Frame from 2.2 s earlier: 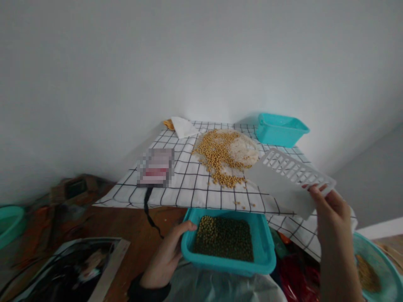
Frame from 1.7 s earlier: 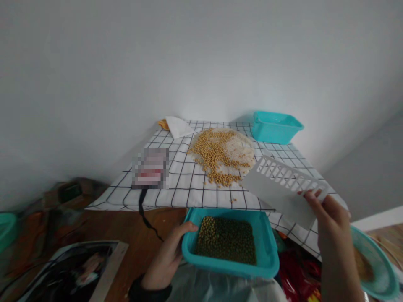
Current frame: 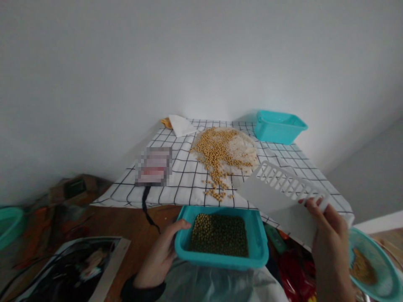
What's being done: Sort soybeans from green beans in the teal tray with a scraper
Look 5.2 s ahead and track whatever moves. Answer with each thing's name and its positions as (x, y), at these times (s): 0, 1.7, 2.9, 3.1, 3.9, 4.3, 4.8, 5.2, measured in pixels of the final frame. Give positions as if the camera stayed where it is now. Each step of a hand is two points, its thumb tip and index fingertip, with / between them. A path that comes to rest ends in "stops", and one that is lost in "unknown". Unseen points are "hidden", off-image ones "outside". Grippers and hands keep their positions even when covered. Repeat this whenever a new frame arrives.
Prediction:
white slotted plastic scraper: (282, 199) (268, 194) (255, 191) (254, 190) (236, 185) (238, 170) (261, 162) (250, 165)
right hand: (307, 201)/(304, 201) (290, 193)/(287, 196) (276, 189)/(273, 195) (275, 188)/(272, 193) (257, 180)/(256, 186) (258, 170)/(255, 174) (279, 166)/(273, 168) (269, 168)/(265, 171)

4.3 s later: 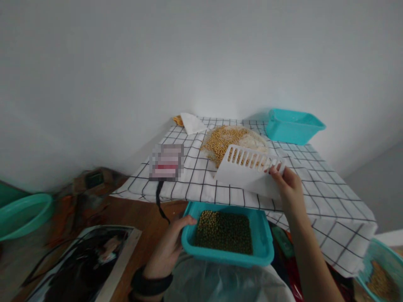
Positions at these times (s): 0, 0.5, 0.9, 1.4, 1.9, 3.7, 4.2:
white slotted plastic scraper: (249, 169) (273, 162) (262, 165) (267, 180) (259, 179) (272, 169) (264, 157)
right hand: (270, 170)/(267, 175) (293, 167)/(286, 168) (283, 168)/(278, 171) (290, 182)/(286, 186) (280, 181)/(276, 186) (287, 174)/(281, 178) (280, 164)/(274, 165)

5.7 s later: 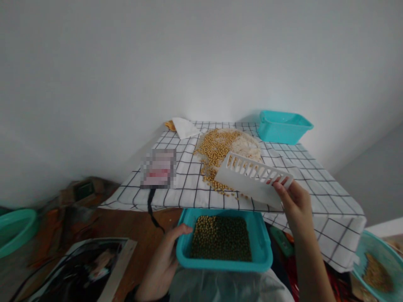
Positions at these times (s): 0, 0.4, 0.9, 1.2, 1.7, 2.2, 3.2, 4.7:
white slotted plastic scraper: (253, 179) (261, 183) (303, 192) (294, 192) (285, 194) (272, 195) (272, 191) (263, 188)
left hand: (192, 225)/(188, 231) (191, 227)/(189, 228) (197, 228)/(197, 227) stops
right hand: (274, 183)/(269, 184) (283, 187)/(279, 190) (328, 202)/(328, 208) (317, 198)/(314, 200) (309, 201)/(308, 202) (295, 199)/(291, 201) (293, 192)/(290, 194) (285, 188)/(282, 192)

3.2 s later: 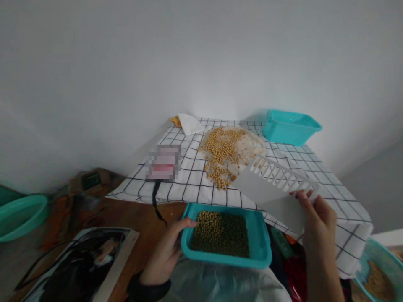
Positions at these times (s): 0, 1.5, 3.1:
white slotted plastic scraper: (276, 191) (268, 187) (264, 187)
right hand: (298, 193)/(294, 194) (290, 189)/(286, 192) (286, 188)/(282, 192)

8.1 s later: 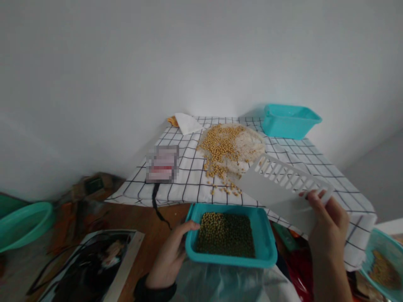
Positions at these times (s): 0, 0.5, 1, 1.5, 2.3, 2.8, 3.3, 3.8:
white slotted plastic scraper: (283, 191) (289, 197) (284, 198) (273, 191) (265, 185) (279, 197) (271, 189) (270, 190)
right hand: (309, 193)/(307, 199) (314, 198)/(314, 203) (310, 197)/(310, 201) (298, 192)/(294, 196) (287, 186)/(285, 190) (304, 199)/(304, 204) (294, 191)/(291, 196) (293, 192)/(289, 199)

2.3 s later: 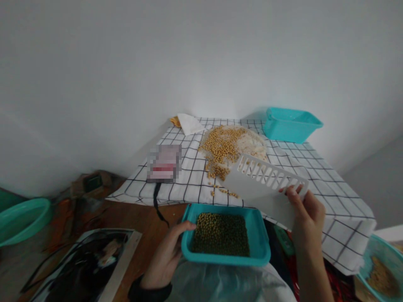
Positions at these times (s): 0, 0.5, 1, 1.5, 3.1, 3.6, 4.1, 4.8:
white slotted plastic scraper: (265, 188) (279, 200) (271, 192) (270, 193) (244, 181) (274, 182) (283, 182) (276, 187)
teal tray of green beans and soybeans: (225, 234) (227, 233) (229, 234) hidden hidden (218, 228) (223, 231) (230, 236)
right hand: (288, 189)/(285, 193) (304, 203)/(304, 208) (295, 195)/(291, 199) (293, 195)/(289, 202) (265, 182)/(260, 185) (299, 186)/(295, 191) (306, 184)/(298, 189) (300, 189)/(294, 193)

